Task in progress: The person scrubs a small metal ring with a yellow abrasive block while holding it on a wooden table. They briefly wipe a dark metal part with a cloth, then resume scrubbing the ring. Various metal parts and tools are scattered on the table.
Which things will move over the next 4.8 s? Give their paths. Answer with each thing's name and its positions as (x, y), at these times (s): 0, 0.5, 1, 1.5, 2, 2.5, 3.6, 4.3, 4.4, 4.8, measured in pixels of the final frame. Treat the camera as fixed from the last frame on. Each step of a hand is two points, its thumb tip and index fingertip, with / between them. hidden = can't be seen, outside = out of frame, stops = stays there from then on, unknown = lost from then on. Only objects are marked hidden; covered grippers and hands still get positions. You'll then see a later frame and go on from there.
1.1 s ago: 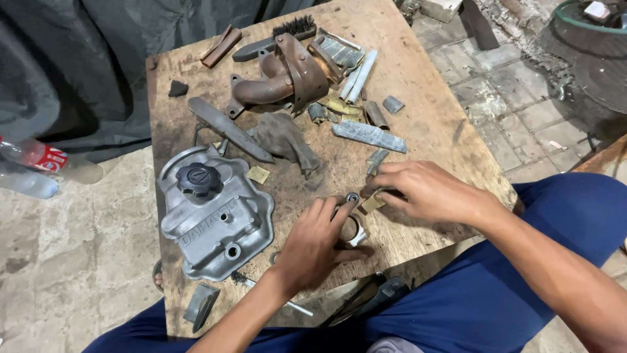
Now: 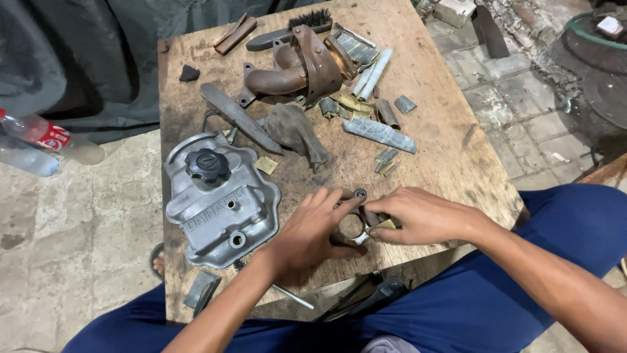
small yellow abrasive block: (383, 227) (391, 192) (380, 211) (379, 209) (378, 209) (379, 213) (378, 207) (379, 203) (379, 204) (383, 198)
right hand: (382, 231)/(361, 218) (396, 199)/(379, 177) (379, 219)/(374, 218) (376, 221)/(372, 224) (374, 221)/(370, 223) (374, 229)/(371, 231) (370, 217)/(370, 220) (372, 210)/(369, 217) (373, 213)/(370, 221) (372, 211)/(364, 212)

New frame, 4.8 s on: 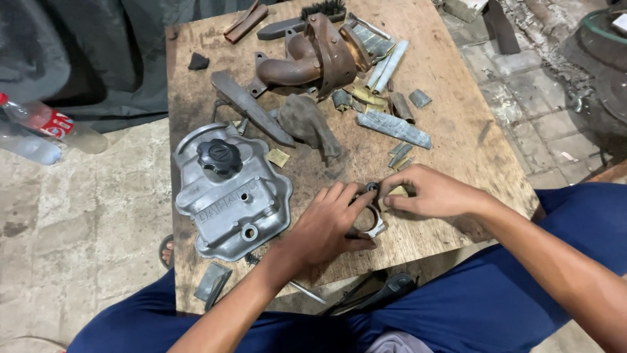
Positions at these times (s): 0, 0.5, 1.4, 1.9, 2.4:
small yellow abrasive block: (398, 192) (392, 204) stops

